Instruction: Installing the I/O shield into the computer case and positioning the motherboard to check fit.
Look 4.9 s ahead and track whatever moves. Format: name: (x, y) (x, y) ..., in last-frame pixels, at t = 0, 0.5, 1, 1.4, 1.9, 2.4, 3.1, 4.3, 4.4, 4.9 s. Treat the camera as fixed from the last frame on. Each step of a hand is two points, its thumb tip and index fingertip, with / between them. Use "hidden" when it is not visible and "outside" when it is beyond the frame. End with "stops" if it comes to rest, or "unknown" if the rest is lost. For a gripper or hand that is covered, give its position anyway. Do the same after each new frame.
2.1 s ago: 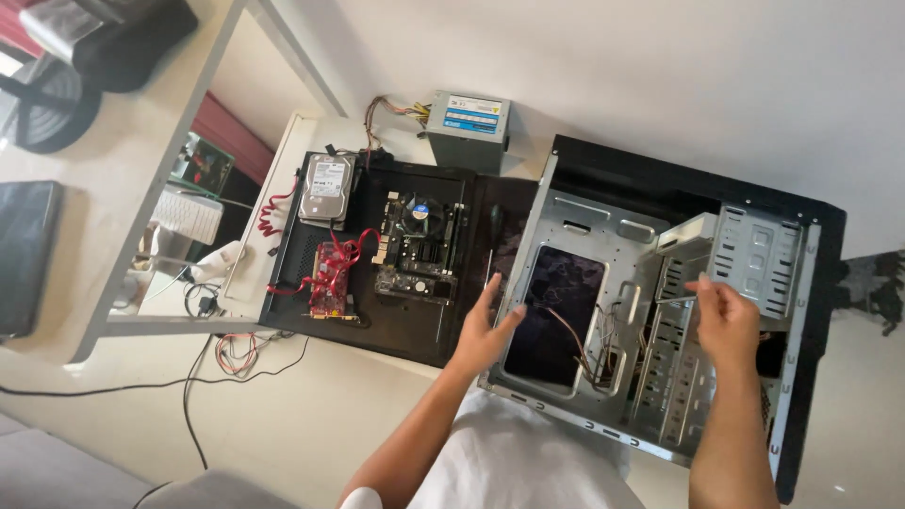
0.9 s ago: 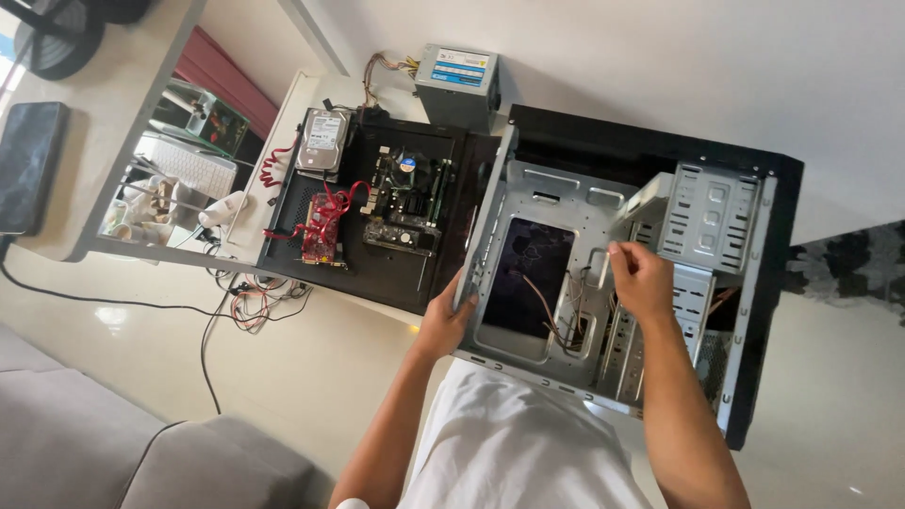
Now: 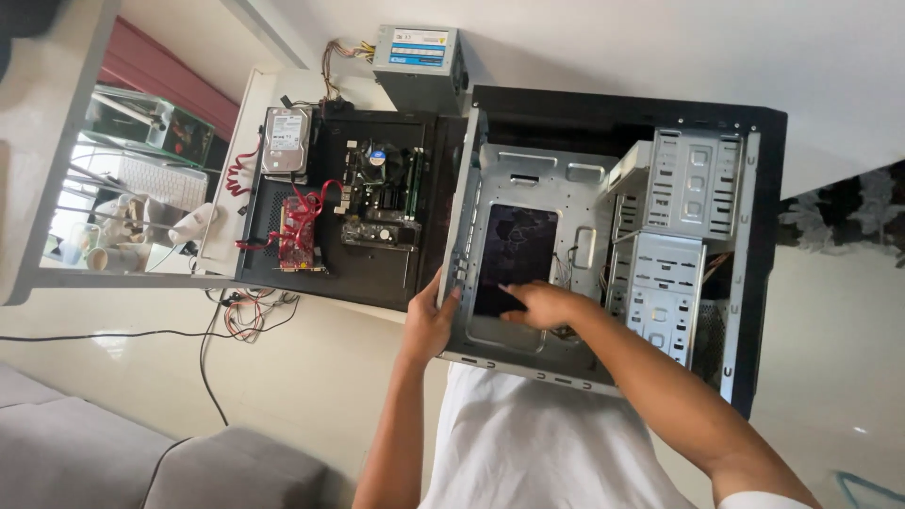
bundle of thin case wires: (560, 314) (541, 327) (542, 325) (559, 312) (534, 318) (528, 327) (537, 307) (527, 332) stops
right hand: (500, 319)/(511, 296) (511, 329)/(511, 332) (510, 323)/(508, 318) (555, 269)/(569, 268) (530, 320)/(536, 319) (519, 330)/(526, 328) (525, 316)/(546, 314) (526, 341)/(536, 333) (527, 338)/(535, 331) (530, 346)/(537, 339)

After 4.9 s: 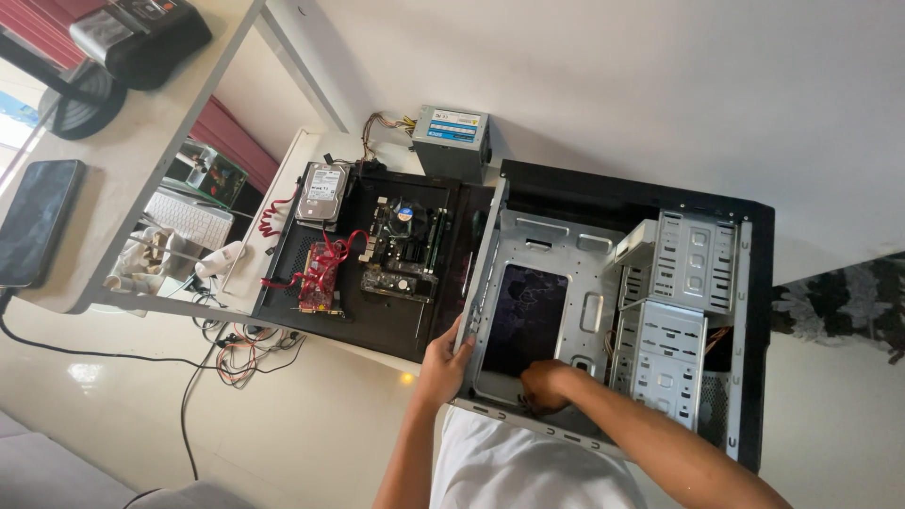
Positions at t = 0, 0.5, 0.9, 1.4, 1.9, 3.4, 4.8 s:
bundle of thin case wires: (527, 402) (527, 397) (536, 403) (543, 386) stops
motherboard with CPU fan: (403, 249) (403, 249) (403, 249) (403, 249) (403, 249) (405, 251) (386, 235)
left hand: (473, 338)/(466, 315) (473, 340)/(466, 317) (473, 339)/(466, 316) (475, 338)/(464, 317) (465, 319)/(460, 300) (407, 225)/(381, 223) (358, 207)/(332, 187)
right hand: (534, 407)/(542, 400) (528, 399)/(528, 393) (520, 392)/(527, 376) (516, 367)/(529, 341) (506, 343)/(516, 324) (554, 319)/(555, 312) (542, 307)/(543, 295)

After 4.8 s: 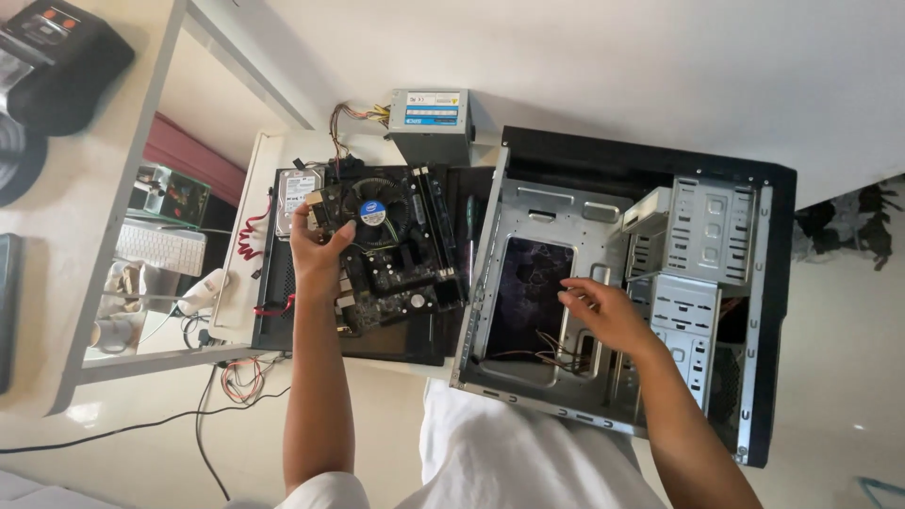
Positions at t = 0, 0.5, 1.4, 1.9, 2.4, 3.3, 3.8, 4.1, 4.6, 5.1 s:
motherboard with CPU fan: (387, 247) (520, 282) (562, 284) (554, 280) stops
left hand: (352, 222)/(318, 204) (496, 254)/(461, 223) (510, 266)/(505, 276) (507, 262)/(496, 278) (521, 274)/(514, 277) (533, 280)/(522, 281) (534, 282)/(524, 281) (529, 282)/(522, 276) (534, 276)/(524, 281) (510, 271)/(507, 275)
right hand: (565, 294)/(562, 280) (590, 260)/(559, 246) (598, 255)/(600, 245) (604, 265)/(608, 250) (592, 274)/(601, 243) (584, 281)/(595, 247) (585, 282)/(596, 249) (586, 282)/(596, 249) (590, 282)/(596, 251) (601, 276)/(600, 248)

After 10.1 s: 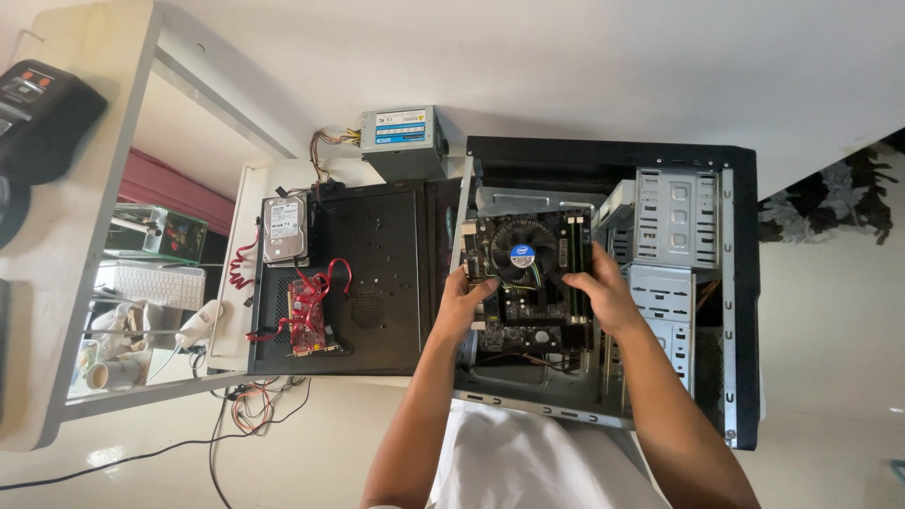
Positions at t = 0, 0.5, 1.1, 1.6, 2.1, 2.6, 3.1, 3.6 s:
left hand: (491, 289)/(491, 275) (493, 284)/(493, 273) (493, 279)/(496, 273) (488, 275)/(493, 276) (486, 277)/(493, 281) (484, 275)/(490, 284) (479, 262)/(473, 292) (447, 263)/(475, 264)

